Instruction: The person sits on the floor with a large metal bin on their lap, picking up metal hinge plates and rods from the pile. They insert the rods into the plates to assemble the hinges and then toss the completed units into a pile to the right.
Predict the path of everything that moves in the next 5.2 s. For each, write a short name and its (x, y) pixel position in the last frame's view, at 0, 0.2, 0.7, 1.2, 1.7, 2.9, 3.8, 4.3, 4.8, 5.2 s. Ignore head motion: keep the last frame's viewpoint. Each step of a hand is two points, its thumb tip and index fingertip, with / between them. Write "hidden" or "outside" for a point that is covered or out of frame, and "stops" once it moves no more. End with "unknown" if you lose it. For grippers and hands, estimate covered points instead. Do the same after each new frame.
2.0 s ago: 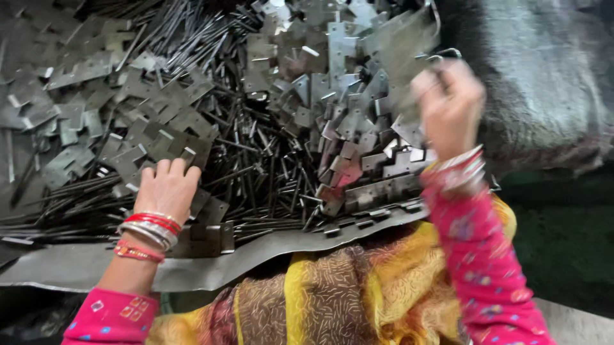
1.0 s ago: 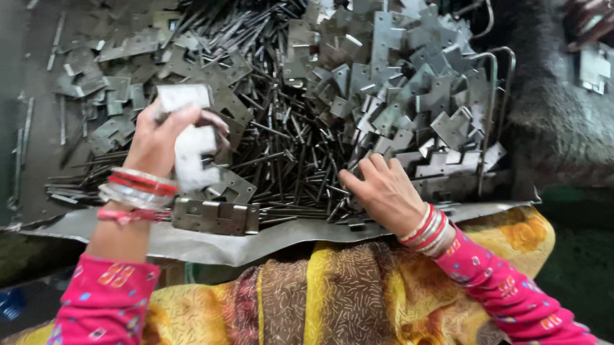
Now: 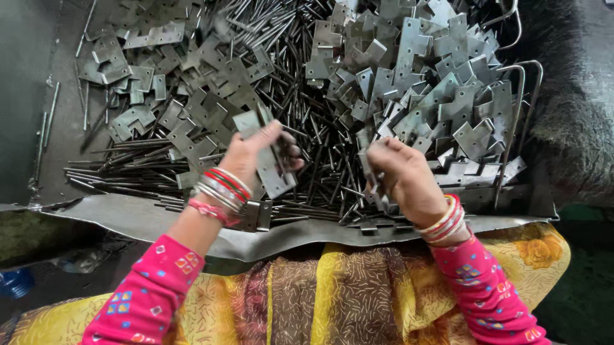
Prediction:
notched steel hinge plate: (264, 153) (294, 177) (300, 181) (316, 165) (567, 54) (611, 66) (611, 66) hidden hidden hidden
tabbed steel hinge plate: (372, 174) (342, 159) (308, 185) (318, 167) (572, 54) (613, 67) (613, 67) hidden hidden hidden
steel hinge rod: (273, 146) (301, 177) hidden hidden hidden hidden hidden hidden hidden hidden
notched steel hinge plate: hidden hidden hidden hidden hidden (312, 162) (249, 140) (276, 165) (288, 170) (296, 167)
tabbed steel hinge plate: hidden hidden hidden hidden hidden hidden (372, 172) (366, 156) (304, 147) (301, 176)
steel hinge rod: hidden hidden hidden hidden hidden hidden (273, 145) (290, 168) (299, 160) hidden
left hand: (275, 126)/(286, 136) (300, 153)/(311, 150) (296, 143)/(315, 153) (242, 136)/(228, 125) (175, 95)/(164, 98) (314, 185)/(305, 175) (242, 108)/(262, 126) (282, 135)/(298, 146) (264, 128)/(309, 147) (287, 131)/(319, 144)
right hand: (375, 148)/(369, 149) (348, 159)/(353, 136) (332, 181)/(336, 166) (336, 179)/(335, 167) (567, 81)/(575, 80) (373, 187)/(381, 172) (359, 190)/(366, 170) (373, 157)/(384, 151) (322, 182)/(315, 160) (327, 188)/(328, 165)

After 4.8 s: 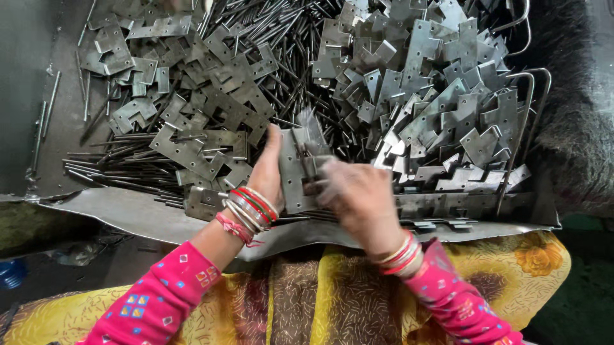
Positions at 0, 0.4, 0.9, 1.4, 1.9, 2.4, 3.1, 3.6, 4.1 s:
notched steel hinge plate: (295, 171) (302, 168) (343, 158) outside outside outside outside hidden hidden
tabbed steel hinge plate: (315, 149) (308, 177) (346, 160) outside outside outside outside hidden hidden
notched steel hinge plate: hidden hidden hidden (250, 114) (321, 162) (284, 140) (309, 191) (247, 132) (294, 170)
tabbed steel hinge plate: hidden hidden hidden hidden hidden (384, 165) (365, 192) (361, 198) (302, 179)
left hand: (270, 126)/(314, 147) (293, 131)/(324, 146) (270, 191)/(270, 190) (221, 84)/(213, 86) (304, 172)/(316, 168) (285, 132)/(296, 132) (290, 201)/(289, 191) (266, 113)/(276, 111) (294, 138)/(312, 142)
right hand: (327, 184)/(321, 162) (330, 190)/(332, 167) (354, 175)/(350, 157) outside (480, 136)/(486, 120) (375, 189)/(385, 178) (376, 177)/(366, 159) (370, 184)/(360, 176) (312, 171)/(319, 153)

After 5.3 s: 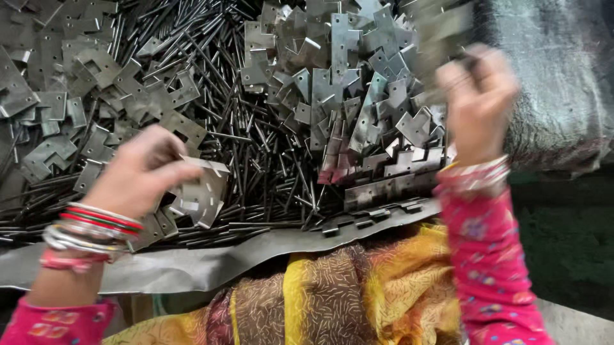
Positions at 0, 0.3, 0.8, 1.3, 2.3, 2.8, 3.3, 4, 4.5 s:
notched steel hinge plate: (443, 43) (531, 39) (519, 40) hidden hidden hidden hidden hidden hidden
tabbed steel hinge plate: (445, 45) (533, 39) (523, 43) hidden hidden hidden hidden hidden hidden
notched steel hinge plate: (197, 187) (48, 124) (217, 184) (239, 193) (222, 182) (236, 181) (262, 175) (544, 43) (544, 49)
tabbed steel hinge plate: hidden (386, 194) (357, 191) (370, 131) (274, 148) (255, 185) (278, 173) (546, 45) (546, 51)
notched steel hinge plate: hidden hidden hidden hidden hidden hidden hidden (163, 113) (235, 148)
left hand: (192, 169)/(183, 161) (4, 88)/(44, 111) (211, 146)/(246, 176) (224, 209)/(226, 206) (210, 143)/(246, 156) (235, 152)/(257, 161) (163, 156)/(170, 131) (137, 104)/(138, 102) (217, 175)/(231, 145)
right hand: (451, 76)/(460, 67) (547, 50)/(555, 39) (354, 193)/(351, 183) (406, 139)/(396, 131) (290, 183)/(288, 168) (278, 201)/(269, 178) (283, 182)/(278, 163) (554, 51)/(571, 41) (359, 206)/(356, 186)

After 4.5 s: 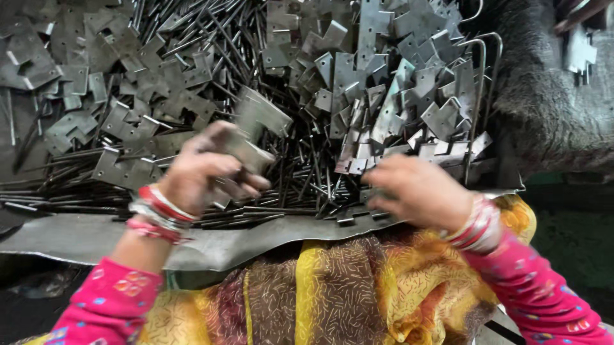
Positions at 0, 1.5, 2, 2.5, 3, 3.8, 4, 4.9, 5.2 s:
notched steel hinge plate: (249, 139) (244, 150) (261, 178) (258, 173) (290, 160) (566, 38) (566, 38) hidden hidden
tabbed steel hinge plate: hidden (353, 168) (314, 165) (267, 181) (292, 161) (569, 40) (569, 40) hidden hidden
steel hinge rod: hidden (250, 189) (268, 177) hidden hidden hidden hidden hidden hidden
notched steel hinge plate: hidden hidden hidden hidden hidden (224, 185) (230, 184) (256, 157) (280, 211)
left hand: (231, 165)/(245, 136) (254, 176)/(242, 160) (269, 157)/(286, 160) (256, 151)/(284, 160) (213, 170)/(213, 169) (217, 187)/(220, 165) (222, 187)/(223, 165) (263, 183)/(263, 175) (279, 211)/(278, 206)
right hand: (371, 203)/(368, 183) (385, 161)/(385, 156) (305, 155)/(303, 131) (293, 181)/(290, 160) (305, 171)/(300, 155) (599, 35)/outside (491, 79)/(503, 70) (360, 172)/(365, 160) (351, 163)/(354, 155)

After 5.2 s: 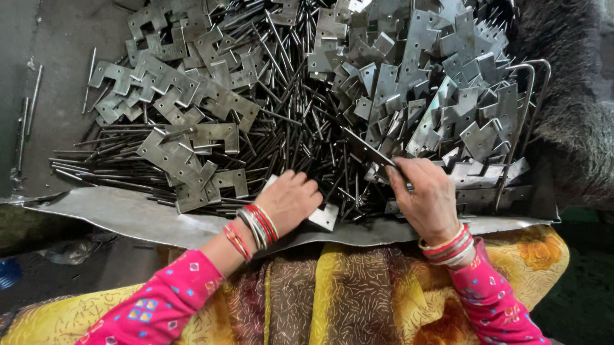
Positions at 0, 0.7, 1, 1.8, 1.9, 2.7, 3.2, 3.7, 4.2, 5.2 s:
notched steel hinge plate: (312, 209) (291, 170) (304, 170) (335, 168) (366, 149) outside stops
tabbed steel hinge plate: (374, 155) (314, 154) (310, 178) (337, 170) (368, 151) outside stops
notched steel hinge plate: hidden hidden hidden (235, 117) (246, 116) (229, 96) (359, 198) (334, 120) (306, 158) (357, 165)
tabbed steel hinge plate: hidden hidden hidden hidden hidden hidden hidden (396, 165) (395, 125) (359, 167)
left hand: (310, 209)/(309, 203) (292, 140)/(314, 142) (299, 145)/(324, 144) (222, 134)/(216, 121) (228, 134)/(224, 121) (210, 77)/(227, 81) (338, 194)/(351, 185) (344, 148)/(338, 145) (309, 127)/(328, 135) (233, 126)/(229, 122)
right hand: (390, 171)/(395, 164) (326, 204)/(328, 177) (333, 194)/(333, 171) (347, 180)/(344, 164) (379, 168)/(381, 148) (518, 122)/(527, 119) (410, 199)/(413, 189) (425, 171)/(429, 157) (416, 160)/(420, 157) (367, 183)/(365, 165)

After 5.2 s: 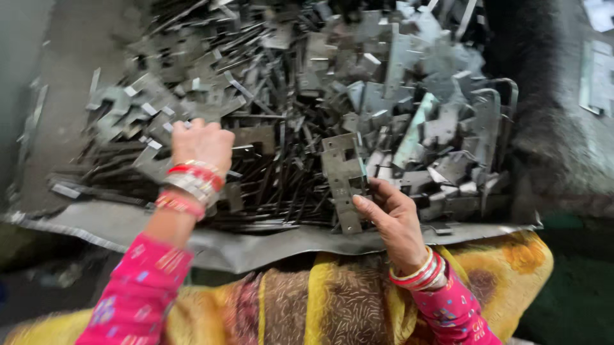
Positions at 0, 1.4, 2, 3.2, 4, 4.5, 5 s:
notched steel hinge plate: (345, 182) outside outside outside outside outside hidden
tabbed steel hinge plate: (347, 184) outside outside outside outside outside hidden
notched steel hinge plate: hidden (333, 163) (290, 140) (332, 183) outside (598, 99) (598, 99)
tabbed steel hinge plate: hidden (363, 194) (361, 196) (335, 185) outside (600, 101) (600, 101)
notched steel hinge plate: hidden (248, 141) hidden (256, 145) (156, 49) (325, 170) (254, 108)
left hand: (227, 148)/(224, 144) (330, 191)/(325, 176) (310, 139)/(318, 142) (244, 145)/(247, 124) (146, 67)/(180, 81) (323, 170)/(337, 166) (263, 126)/(258, 118)
right hand: (357, 199)/(355, 181) (371, 206)/(379, 191) (372, 205)/(380, 197) (347, 195)/(343, 180) outside (395, 173)/(413, 157) (446, 150)/(451, 136)

